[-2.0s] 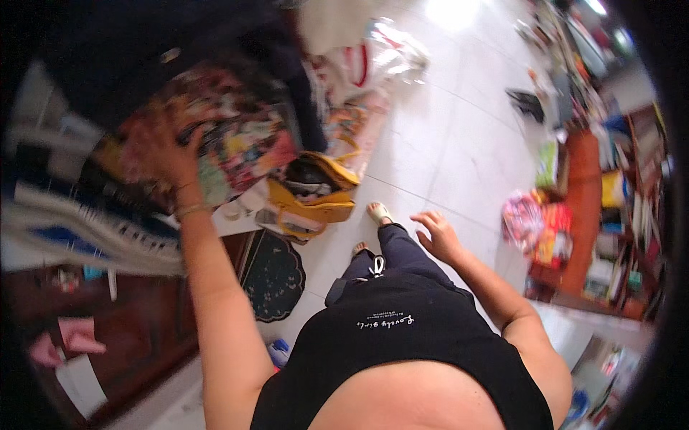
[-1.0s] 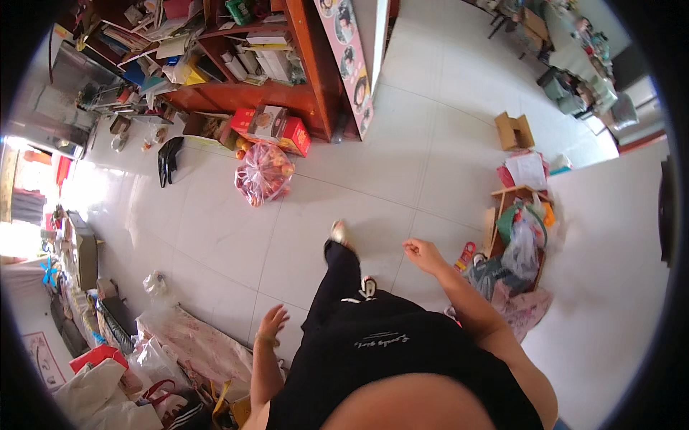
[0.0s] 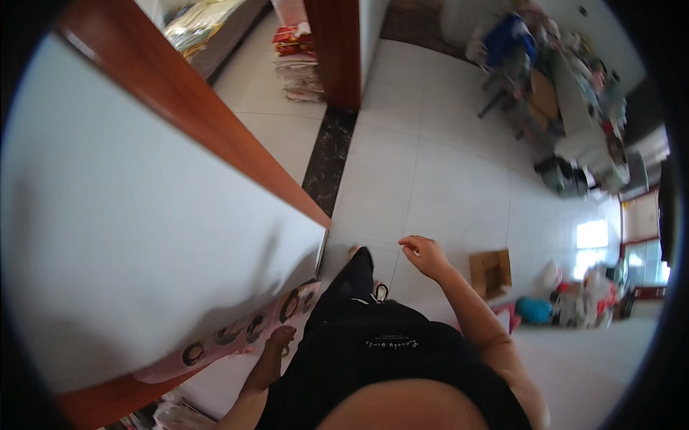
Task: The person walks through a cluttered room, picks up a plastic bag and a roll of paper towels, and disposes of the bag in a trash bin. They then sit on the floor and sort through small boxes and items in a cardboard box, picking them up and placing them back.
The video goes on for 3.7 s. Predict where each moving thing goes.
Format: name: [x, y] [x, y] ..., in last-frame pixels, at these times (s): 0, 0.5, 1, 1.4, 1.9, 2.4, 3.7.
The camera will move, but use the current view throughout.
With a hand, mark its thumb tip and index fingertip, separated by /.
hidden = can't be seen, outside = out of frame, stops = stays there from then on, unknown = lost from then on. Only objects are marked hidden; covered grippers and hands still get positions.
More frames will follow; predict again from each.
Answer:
left hand: [299, 330]/[295, 331] [335, 258]/[336, 264] [336, 186]/[339, 192] [281, 153]/[285, 157] [235, 123]/[237, 130] [211, 115]/[215, 118] [168, 127]/[172, 128]
right hand: [405, 249]/[402, 244] [384, 104]/[381, 105] [318, 57]/[316, 60] [257, 55]/[255, 58] [212, 46]/[211, 48] [177, 63]/[176, 65] [161, 88]/[162, 90]

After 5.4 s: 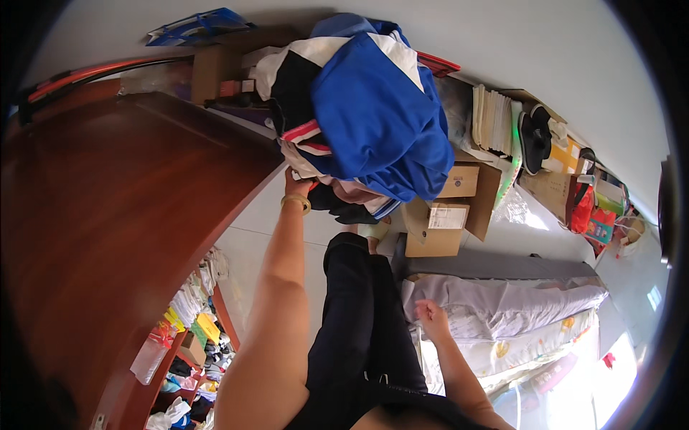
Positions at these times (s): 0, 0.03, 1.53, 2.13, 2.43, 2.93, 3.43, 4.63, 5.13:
laundry basket heaped with clothes, blue jacket on top: [361, 118] [359, 118] [257, 260] [233, 284] [212, 272] stops
clear plastic bag with black print: hidden hidden [349, 138] [349, 138] [349, 138] [349, 138] [344, 120] [358, 169] [359, 166]
pair of white foam blocks: hidden hidden hidden hidden hidden [338, 73] [338, 73] [328, 77] [349, 108]
left hand: [310, 167]/[298, 160] [308, 166]/[298, 159] [232, 290]/[229, 289] [272, 331]/[271, 329] [324, 207]/[311, 195] [349, 130]/[344, 125] [340, 112]/[336, 110] [336, 72]/[313, 58] [326, 73]/[315, 67]
right hand: [418, 309]/[417, 305] [416, 312]/[416, 307] [380, 344]/[380, 343] [384, 336]/[385, 335] [395, 324]/[396, 323] [417, 294]/[418, 291] [424, 205]/[427, 191] [382, 192]/[373, 164] [382, 191]/[372, 164]

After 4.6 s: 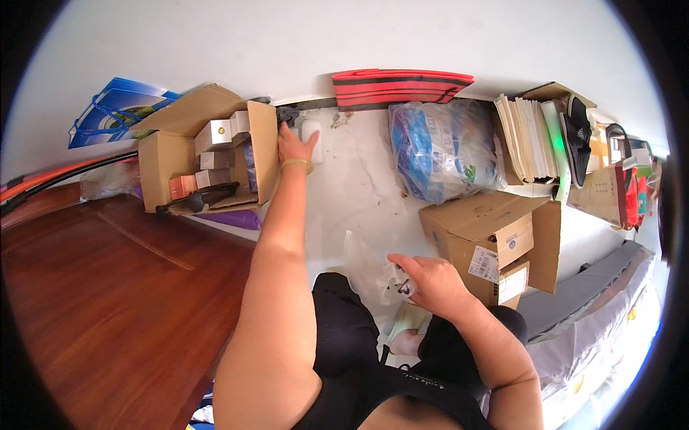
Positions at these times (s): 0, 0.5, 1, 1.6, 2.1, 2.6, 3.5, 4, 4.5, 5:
clear plastic bag with black print: [379, 277] [379, 273] [380, 279] [393, 272] [389, 246] [394, 240] [396, 280] [399, 306] [401, 309] [405, 306]
black plastic bag: [287, 114] [287, 114] [289, 116] [288, 162] [308, 163] [327, 172] [364, 238] [394, 251] stops
pair of white foam blocks: [310, 142] [346, 177] [346, 177] [346, 177] [346, 177] [346, 177] [346, 177] [382, 208] [400, 209] [409, 209]
open cardboard box of small cartons: [209, 153] [209, 153] [209, 153] [217, 198] stops
left hand: [319, 134]/[286, 122] [307, 138]/[293, 133] [283, 112]/[281, 122] [304, 192]/[307, 195] [362, 209]/[368, 208] [343, 210]/[339, 196] [354, 217]/[356, 211] [359, 221]/[365, 196] [387, 221]/[396, 216] [399, 232]/[406, 222]
right hand: [419, 292]/[398, 258] [418, 290]/[397, 259] [418, 292]/[396, 258] [419, 288]/[403, 251] [402, 250]/[415, 193] [396, 237]/[397, 202] [382, 272]/[378, 269] [411, 296]/[405, 287] [411, 293]/[404, 286] [415, 298]/[407, 284]

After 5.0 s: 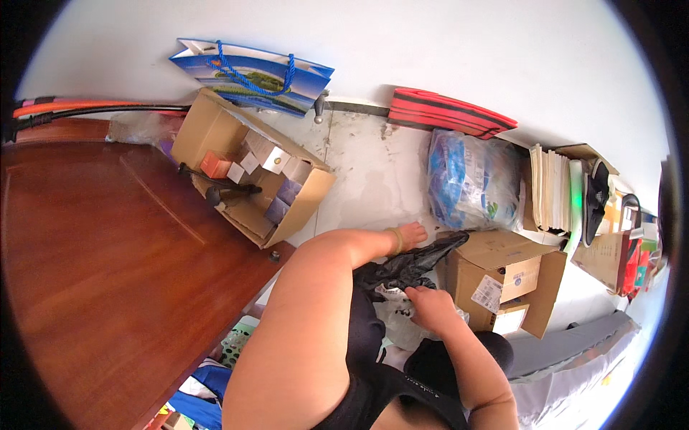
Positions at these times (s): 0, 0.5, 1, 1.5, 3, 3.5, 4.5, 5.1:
clear plastic bag with black print: [407, 318] [405, 318] [384, 332] [375, 361] outside hidden hidden [60, 356]
black plastic bag: [407, 267] [407, 265] [383, 278] [379, 312] outside hidden [63, 387] [42, 301]
pair of white foam blocks: [424, 230] [425, 235] [371, 223] [301, 224] outside outside hidden [76, 398]
left hand: [410, 249]/[419, 241] [414, 252]/[425, 246] [366, 248]/[369, 195] [310, 231]/[293, 197] outside unknown
right hand: [415, 313]/[411, 298] [417, 314]/[413, 299] [389, 321]/[383, 311] [391, 362]/[391, 344] outside unknown

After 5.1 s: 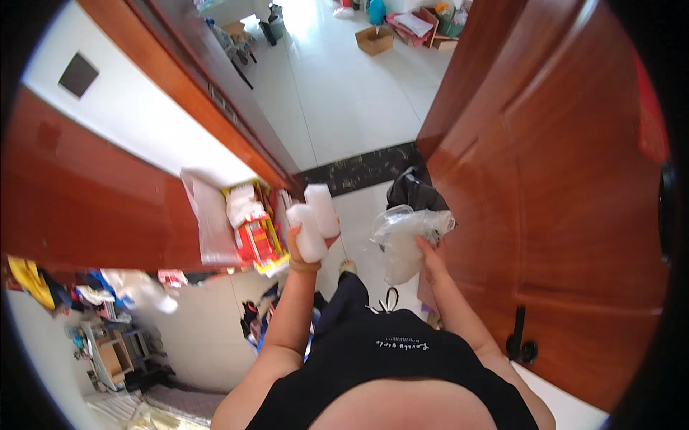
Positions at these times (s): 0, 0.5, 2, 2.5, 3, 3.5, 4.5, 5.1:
clear plastic bag with black print: [407, 239] [409, 117] hidden hidden hidden hidden hidden hidden
black plastic bag: [415, 196] [394, 81] hidden hidden hidden hidden hidden hidden
pair of white foam blocks: [313, 221] [302, 115] [284, 16] [281, 20] [274, 33] [271, 33] [271, 33] [310, 37]
small green trash bin with clear liner: hidden hidden [274, 27] [274, 27] [274, 27] [272, 33] [306, 34] [306, 32]
left hand: [293, 224]/[316, 203] [293, 100]/[305, 100] [283, 6]/[284, 11] [286, 13]/[273, 18] [277, 25]/[267, 30] [279, 35]/[277, 35] [300, 36]/[302, 36] [307, 35]/[305, 41]
right hand: [415, 240]/[425, 228] [418, 106]/[411, 103] unknown

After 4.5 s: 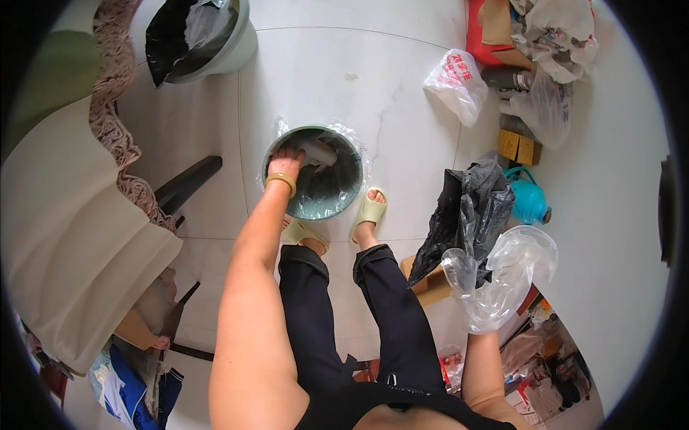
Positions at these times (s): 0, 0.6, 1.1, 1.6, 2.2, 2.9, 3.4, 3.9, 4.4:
clear plastic bag with black print: hidden hidden hidden [352, 208] [388, 193] [389, 190] [409, 207] [437, 245] [497, 405]
black plastic bag: hidden hidden hidden [291, 193] [328, 158] [307, 176] [307, 176] [307, 176] hidden
pair of white foam blocks: [317, 153] [325, 160] [304, 181] [276, 250] [273, 246] [269, 240] [310, 210] [297, 366] outside
left hand: [295, 165]/[300, 154] [318, 154]/[309, 146] [305, 178]/[291, 172] [257, 232]/[273, 221] [327, 167]/[312, 157] [247, 232]/[256, 216] [298, 193]/[299, 189] [257, 324]/[285, 232] outside/[227, 380]

